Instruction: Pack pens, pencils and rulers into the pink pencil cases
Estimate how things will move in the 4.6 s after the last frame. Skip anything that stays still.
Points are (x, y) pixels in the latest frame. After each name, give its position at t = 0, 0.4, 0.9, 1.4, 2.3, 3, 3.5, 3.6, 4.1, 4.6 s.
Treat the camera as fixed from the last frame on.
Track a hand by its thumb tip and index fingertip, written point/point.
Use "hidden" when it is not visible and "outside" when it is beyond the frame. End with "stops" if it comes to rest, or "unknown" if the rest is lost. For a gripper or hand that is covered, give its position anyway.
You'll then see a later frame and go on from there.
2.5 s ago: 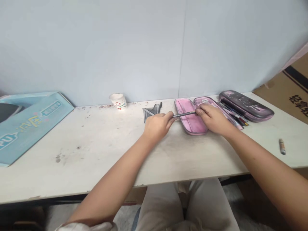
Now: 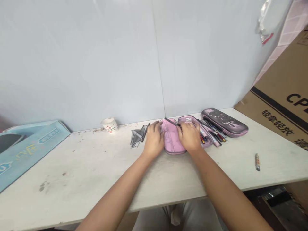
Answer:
black and silver pen: (146, 132) (146, 132) (146, 132) (154, 129) (171, 122) (191, 130) hidden hidden hidden hidden
long grey set square: (136, 137) (136, 137) (136, 137) (136, 137) (136, 137) (136, 137) (136, 137) (136, 137) (143, 135) (146, 149)
left hand: (163, 133)/(163, 123) (190, 141)/(191, 138) (149, 140)/(151, 137) (138, 148)/(140, 145) (171, 148)/(173, 135) (192, 146)/(190, 140) (133, 147)/(132, 141) (133, 148)/(132, 140) (138, 151)/(138, 144) (138, 152)/(141, 147)
right hand: (178, 127)/(178, 126) (198, 127)/(197, 125) (181, 130)/(182, 128) (143, 135)/(147, 132) (174, 132)/(176, 131) (193, 135)/(194, 135) (175, 136)/(177, 135) (158, 137)/(161, 136) (144, 138)/(145, 134) (147, 144)/(147, 140)

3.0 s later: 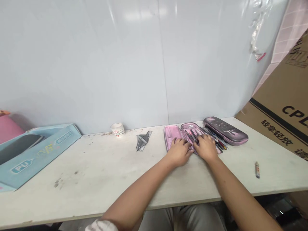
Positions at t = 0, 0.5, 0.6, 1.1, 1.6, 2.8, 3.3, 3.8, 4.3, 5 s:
long grey set square: (141, 141) (141, 141) (141, 141) (148, 139) (150, 152) (152, 151) (153, 151) (154, 154) (155, 157) (155, 157)
small grey set square: hidden hidden hidden hidden hidden (135, 144) (133, 139) (141, 140) (151, 142) (166, 151)
short straight ruler: (147, 137) (147, 137) (147, 137) (147, 137) (147, 137) (147, 137) (152, 148) (156, 151) stops
left hand: (194, 151)/(193, 145) (140, 150)/(139, 144) (139, 151)/(138, 143) (143, 154)/(143, 147) (144, 155)/(146, 150) (147, 156)/(147, 154) (134, 147)/(136, 144) (138, 148)/(136, 146) (143, 152)/(141, 147) (144, 152)/(141, 148)
right hand: (195, 141)/(197, 141) (178, 141)/(181, 140) (162, 141)/(165, 141) (149, 142)/(150, 138) (152, 148)/(152, 144) (158, 151)/(158, 146) (148, 142)/(147, 138) (134, 131)/(135, 134) (131, 134)/(135, 137) (136, 134)/(138, 139)

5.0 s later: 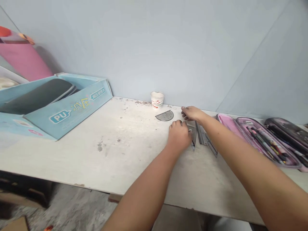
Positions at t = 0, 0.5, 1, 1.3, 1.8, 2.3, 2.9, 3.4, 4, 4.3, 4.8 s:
long grey set square: (212, 146) (212, 146) (212, 146) (212, 146) (212, 146) (221, 133) (233, 118) (230, 128) (235, 130) (238, 132) (238, 132)
small grey set square: (192, 135) (193, 135) (217, 140) stops
short straight ruler: (201, 133) (201, 133) (201, 133) (201, 133) (201, 133) (201, 133) (201, 133) (201, 133) (201, 133) (195, 128) (195, 121)
left hand: (193, 133)/(187, 127) (197, 135)/(184, 127) (198, 135)/(187, 122) (195, 132)/(187, 122) (193, 134)/(183, 120) (196, 137)/(186, 115) (241, 142)/(238, 120) (249, 146)/(243, 131) (206, 121)/(204, 118) (193, 116)/(195, 117) (199, 116)/(208, 118)
right hand: (181, 108)/(181, 115) (189, 107)/(186, 115) (191, 105)/(187, 114) (201, 104)/(194, 115) (201, 100)/(191, 113) (186, 116)/(184, 123) (236, 121)/(231, 113) (237, 130)/(231, 129) (234, 116)/(221, 117) (205, 106)/(194, 113) (200, 123)/(195, 115)

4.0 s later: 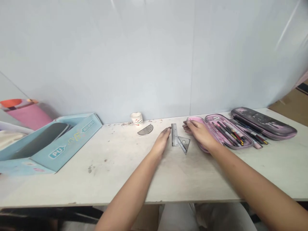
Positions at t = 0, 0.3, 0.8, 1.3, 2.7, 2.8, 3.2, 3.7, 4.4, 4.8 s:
small grey set square: (184, 144) (184, 144) (184, 144) (184, 144) hidden hidden hidden (190, 138) (183, 146) (203, 122)
short straight ruler: (174, 135) (171, 137) (168, 131) (198, 128) (199, 133) stops
grey protractor: (145, 130) (145, 130) (145, 130) (145, 130) (159, 138) (159, 137) (164, 136) (206, 129) (206, 132) (206, 132)
left hand: (169, 130)/(173, 127) (160, 128)/(167, 128) (160, 128)/(172, 127) (211, 141)/(208, 135) (162, 144)/(156, 140) (162, 143)/(156, 140) (165, 141)/(164, 134) (193, 141)/(196, 134) (178, 150)/(181, 145) (181, 139)/(185, 133)
right hand: (187, 121)/(183, 123) (170, 117)/(168, 124) (170, 131)/(167, 126) (206, 128)/(202, 124) (161, 116)/(160, 121) (162, 118)/(162, 123) (165, 137)/(163, 131) (208, 128)/(206, 121) (185, 140)/(182, 133) (202, 126)/(204, 118)

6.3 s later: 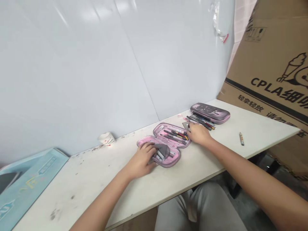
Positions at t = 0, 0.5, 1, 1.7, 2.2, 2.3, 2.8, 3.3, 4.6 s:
pink pencil case with cartoon lid: (164, 144) (150, 151) (148, 145) (144, 142) (152, 143) (154, 145) (155, 147) (156, 146) (183, 129)
left hand: (156, 163)/(158, 158) (158, 167)/(154, 141) (154, 138)/(148, 137) (145, 132)/(140, 137) (164, 138)/(153, 136) (167, 140)/(156, 137) (163, 137)/(159, 139) (157, 136)/(159, 138) (173, 107)/(175, 107)
right hand: (189, 132)/(190, 128) (164, 132)/(162, 135) (165, 131)/(161, 133) (161, 144)/(162, 145) (181, 132)/(181, 132) (179, 129)/(180, 129) (157, 134)/(161, 133) (162, 134)/(164, 135) (179, 111)/(178, 107)

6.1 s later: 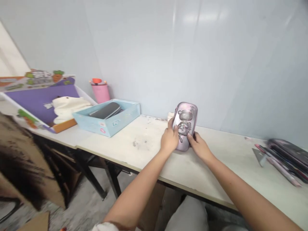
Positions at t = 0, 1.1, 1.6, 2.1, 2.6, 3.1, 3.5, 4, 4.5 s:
pink pencil case with cartoon lid: (184, 126) (146, 127) stops
dark pink pencil case: (291, 154) (291, 154) (291, 154) (294, 147) (268, 144) (237, 139) (239, 140) (222, 123) (220, 129)
bunch of pens and pencils: (284, 164) (284, 164) (284, 164) (281, 153) (251, 143) (224, 139) (228, 140) stops
grey set square with pale edge: (260, 157) (260, 157) (260, 157) (260, 157) (234, 136) (209, 132) (209, 132) hidden hidden
left hand: (177, 125)/(173, 118) (221, 141)/(217, 136) outside (294, 165)/(287, 157) (269, 159)/(256, 144) (231, 152)/(225, 139) (234, 145)/(229, 139) (217, 130)/(212, 121) (219, 136)/(220, 128)
right hand: (188, 134)/(186, 132) (227, 135)/(222, 138) outside (306, 148)/(305, 144) (275, 146)/(278, 144) (235, 141)/(242, 139) (242, 147)/(247, 136) (235, 140)/(231, 133) (238, 139)/(245, 139)

